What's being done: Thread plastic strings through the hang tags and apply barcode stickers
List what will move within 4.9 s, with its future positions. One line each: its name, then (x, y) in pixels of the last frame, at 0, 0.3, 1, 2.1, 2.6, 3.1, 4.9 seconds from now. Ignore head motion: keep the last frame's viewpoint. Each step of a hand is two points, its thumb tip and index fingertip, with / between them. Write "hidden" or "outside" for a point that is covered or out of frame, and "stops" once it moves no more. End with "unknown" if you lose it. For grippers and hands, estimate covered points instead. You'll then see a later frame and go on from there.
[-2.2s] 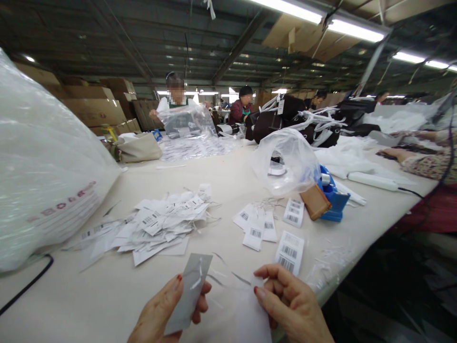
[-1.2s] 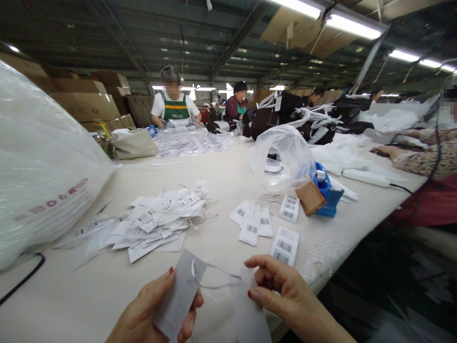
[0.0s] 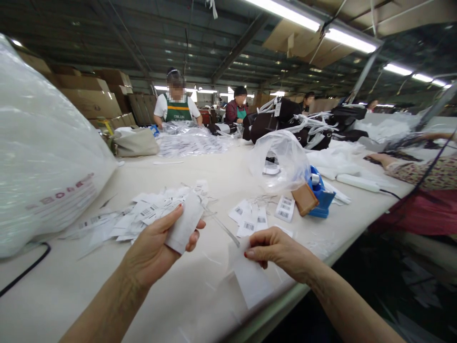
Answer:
grey-white card hang tag: (185, 222) (186, 223) (188, 249) (177, 273) (190, 267) (194, 251) (209, 264)
translucent hang tag: (250, 272) (255, 265) (251, 269) (269, 285) (270, 300) (262, 283) (238, 256)
white tag string loop: (224, 229) (223, 222) (222, 231) (229, 254) (232, 261) (227, 247) hidden
left hand: (185, 210)/(193, 210) (185, 213)/(192, 213) (189, 231)/(203, 243) (184, 288)/(190, 252) (178, 275)/(196, 242) (184, 263)/(192, 248) (217, 282)/(232, 248)
right hand: (247, 258)/(249, 261) (248, 254)/(250, 253) (248, 250)/(249, 238) (267, 263)/(263, 256) (270, 274)/(262, 259) (264, 265)/(256, 250) (237, 274)/(231, 238)

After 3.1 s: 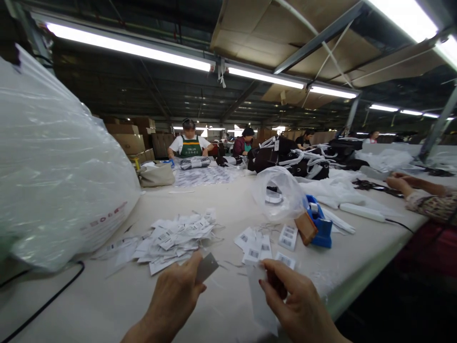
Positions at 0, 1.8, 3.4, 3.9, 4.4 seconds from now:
grey-white card hang tag: (204, 270) (218, 277) hidden hidden (222, 308)
translucent hang tag: (261, 297) (241, 273) hidden (254, 253) (253, 262)
white tag string loop: (232, 266) hidden (244, 266) (238, 268) (237, 275)
left hand: (196, 281)/(203, 267) (225, 288)/(236, 267) unknown
right hand: (262, 281)/(256, 268) (241, 291)/(236, 258) (256, 240)/(250, 241) (256, 240)/(253, 245) (253, 241)/(252, 246)

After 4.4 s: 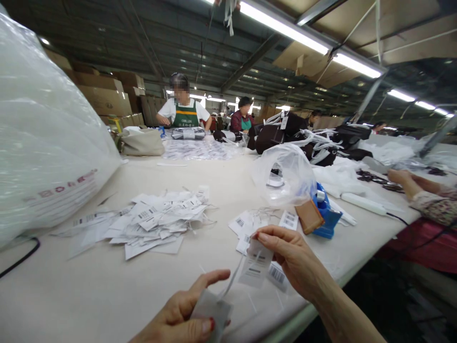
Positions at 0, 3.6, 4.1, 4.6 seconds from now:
translucent hang tag: (256, 264) (232, 305) (232, 314) hidden
white tag string loop: (233, 278) (237, 303) (242, 305) (243, 271)
right hand: (258, 236)/(255, 241) (235, 286)/(242, 296) (240, 298)/(241, 305) (257, 244)/(259, 256)

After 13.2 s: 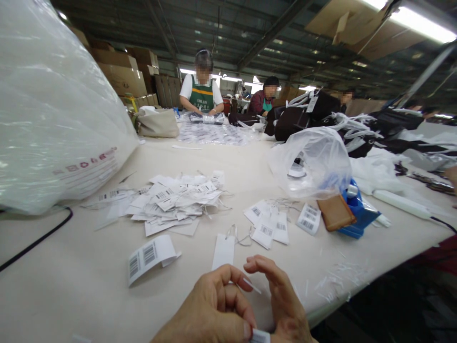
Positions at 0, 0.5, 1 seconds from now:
single barcode sticker: (260, 337) (258, 330) (244, 318)
left hand: (247, 339)/(247, 291) (242, 324)/(242, 283) (243, 308)/(229, 277)
right hand: (253, 335)/(260, 268) outside/(274, 270) (253, 317)/(265, 287)

